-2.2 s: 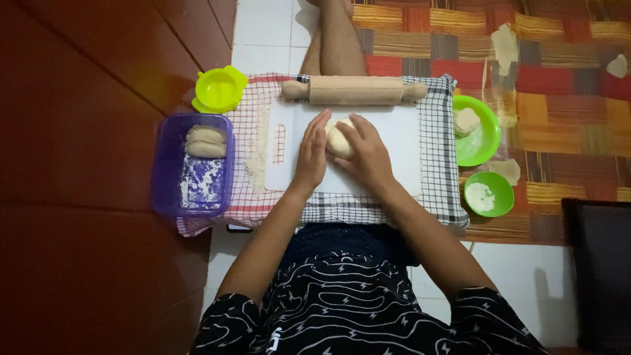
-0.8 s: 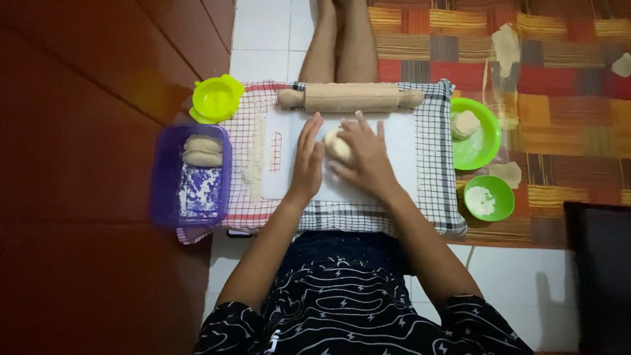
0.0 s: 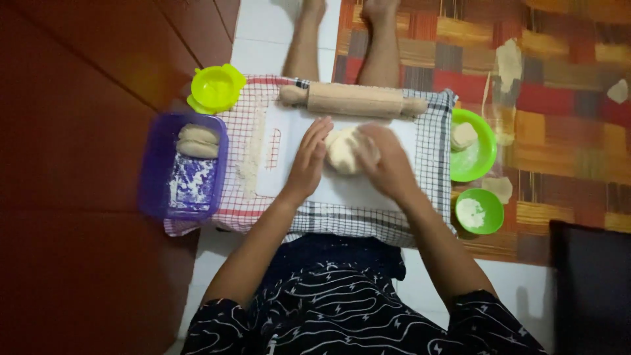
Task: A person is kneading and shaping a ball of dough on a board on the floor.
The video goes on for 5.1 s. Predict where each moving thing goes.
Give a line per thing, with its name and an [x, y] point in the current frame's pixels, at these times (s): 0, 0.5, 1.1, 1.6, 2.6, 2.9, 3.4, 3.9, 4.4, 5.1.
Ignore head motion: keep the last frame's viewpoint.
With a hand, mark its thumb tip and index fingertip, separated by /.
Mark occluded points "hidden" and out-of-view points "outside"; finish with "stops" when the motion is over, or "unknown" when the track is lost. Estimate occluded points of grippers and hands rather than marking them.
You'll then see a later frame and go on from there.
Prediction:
left hand: [321, 143]/[334, 124] [327, 143]/[339, 130] [333, 150]/[347, 139] [340, 152]/[348, 144] [338, 147]/[336, 129] [333, 143]/[333, 133] [334, 145]/[322, 133] [336, 147]/[333, 132] [333, 150]/[332, 131] [334, 152]/[327, 127]
right hand: [356, 151]/[359, 129] [333, 175]/[340, 154] [328, 186]/[344, 155] [331, 181]/[344, 155] [340, 161]/[347, 140] [346, 136]/[344, 123] [351, 131]/[349, 120] [336, 143]/[336, 121] [332, 146]/[333, 124] [335, 145]/[341, 129]

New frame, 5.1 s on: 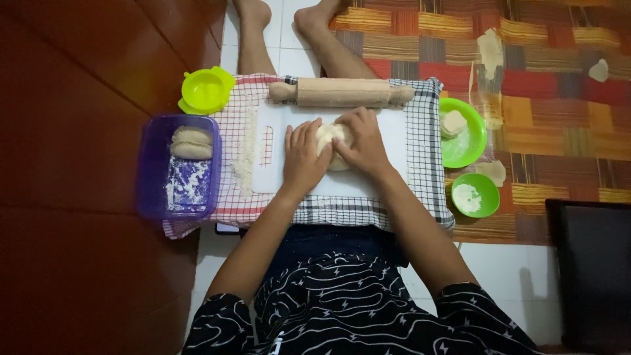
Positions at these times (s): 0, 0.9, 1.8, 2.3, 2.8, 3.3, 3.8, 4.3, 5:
ball of pale dough: [333, 145] [334, 149] [329, 157] [333, 166] [338, 152] [320, 121] [328, 128] [327, 135] [325, 148]
left hand: [330, 146]/[322, 121] [334, 151]/[325, 123] [302, 134]/[324, 127] [280, 134]/[318, 132] [284, 132]/[316, 127] [325, 137]/[313, 122] [334, 143]/[314, 116] [324, 137]/[314, 114] [317, 138]/[320, 119]
right hand: [331, 139]/[336, 122] [342, 128]/[343, 131] [337, 174]/[326, 150] [340, 179]/[333, 162] [350, 159]/[350, 132] [342, 115]/[331, 104] [332, 131]/[326, 119] [324, 141]/[325, 119] [327, 158]/[317, 128]

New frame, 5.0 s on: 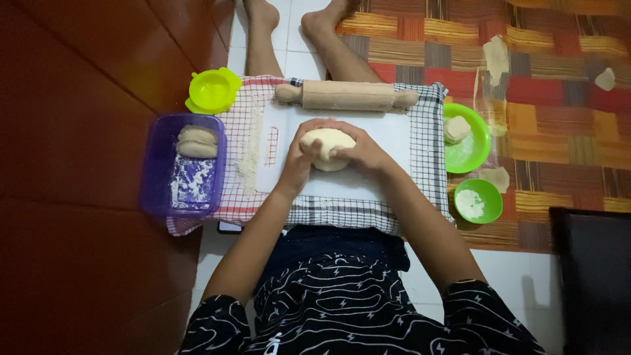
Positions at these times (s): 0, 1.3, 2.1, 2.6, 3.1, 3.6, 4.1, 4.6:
ball of pale dough: [328, 149] [324, 150] [328, 151] [330, 149] [329, 134] [328, 136] [331, 144] [330, 146]
left hand: [321, 139]/[324, 120] [294, 130]/[324, 116] [300, 135]/[332, 125] [323, 147]/[319, 110] [332, 140]/[312, 113] [324, 141]/[314, 119] [327, 143]/[325, 122] [334, 141]/[330, 118]
right hand: [331, 159]/[321, 130] [340, 152]/[321, 123] [338, 154]/[322, 123] [322, 148]/[320, 124] [342, 138]/[339, 100] [357, 124]/[340, 99] [347, 139]/[323, 138] [327, 161]/[326, 136]

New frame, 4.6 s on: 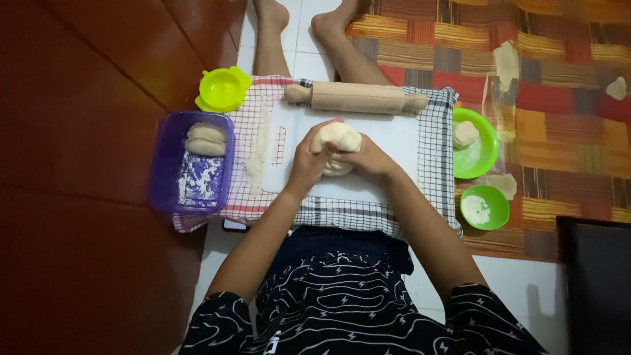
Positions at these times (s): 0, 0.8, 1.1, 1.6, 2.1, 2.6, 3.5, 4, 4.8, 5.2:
left hand: [341, 142]/[338, 118] [337, 135]/[336, 120] [323, 125]/[322, 119] [316, 132]/[337, 123] [342, 153]/[353, 134] [235, 228]/[241, 231] [238, 233]/[232, 237] [266, 242]/[266, 251] [343, 134]/[330, 110] [327, 125]/[322, 105]
right hand: [333, 162]/[332, 137] [328, 157]/[322, 137] [328, 167]/[322, 126] [328, 163]/[320, 135] [340, 148]/[323, 126] [347, 131]/[324, 115] [343, 127]/[326, 117] [338, 143]/[333, 117] [347, 129]/[340, 107] [353, 126]/[330, 112]

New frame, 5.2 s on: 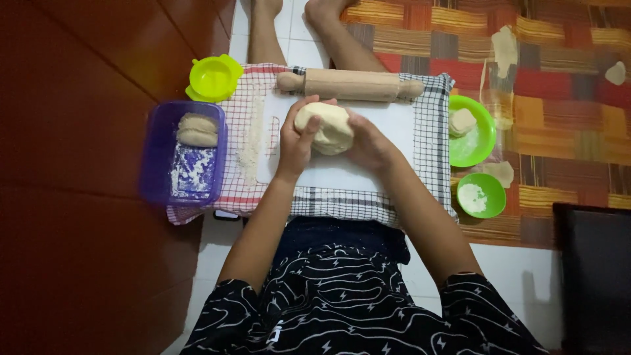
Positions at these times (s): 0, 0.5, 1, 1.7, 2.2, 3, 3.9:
left hand: [323, 116]/[319, 95] [336, 128]/[319, 100] [319, 113]/[313, 98] [319, 124]/[333, 104] [320, 128]/[334, 102] [314, 124]/[337, 110] [331, 129]/[341, 109]
right hand: [350, 117]/[327, 103] [325, 135]/[319, 119] [330, 134]/[318, 113] [330, 139]/[328, 117] [326, 131]/[323, 110] [331, 143]/[325, 117] [329, 140]/[329, 116]

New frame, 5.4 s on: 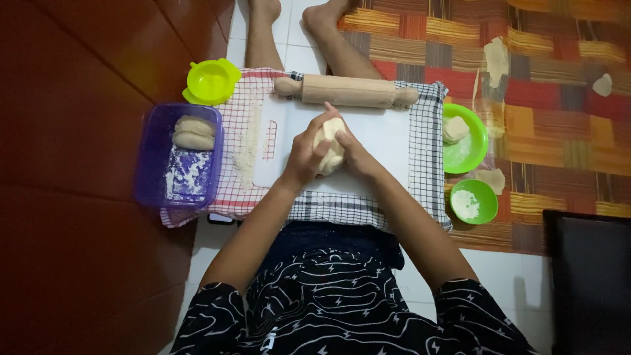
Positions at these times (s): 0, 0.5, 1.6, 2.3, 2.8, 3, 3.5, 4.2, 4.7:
ball of pale dough: [329, 144] [333, 143] [332, 137] [317, 132] [314, 136] [315, 138] [316, 139] [321, 146] [320, 147]
left hand: [330, 143]/[334, 112] [344, 146]/[336, 114] [342, 132]/[322, 104] [316, 115]/[311, 100] [317, 117]/[310, 104] [319, 120]/[313, 107] [311, 124]/[313, 109] [313, 125]/[328, 128] [305, 121]/[324, 126]
right hand: [339, 132]/[333, 105] [356, 116]/[329, 105] [354, 108]/[321, 125] [317, 150]/[318, 122] [312, 151]/[312, 132] [313, 154]/[313, 136] [325, 137]/[314, 126] [314, 152]/[311, 133] [329, 142]/[312, 128]

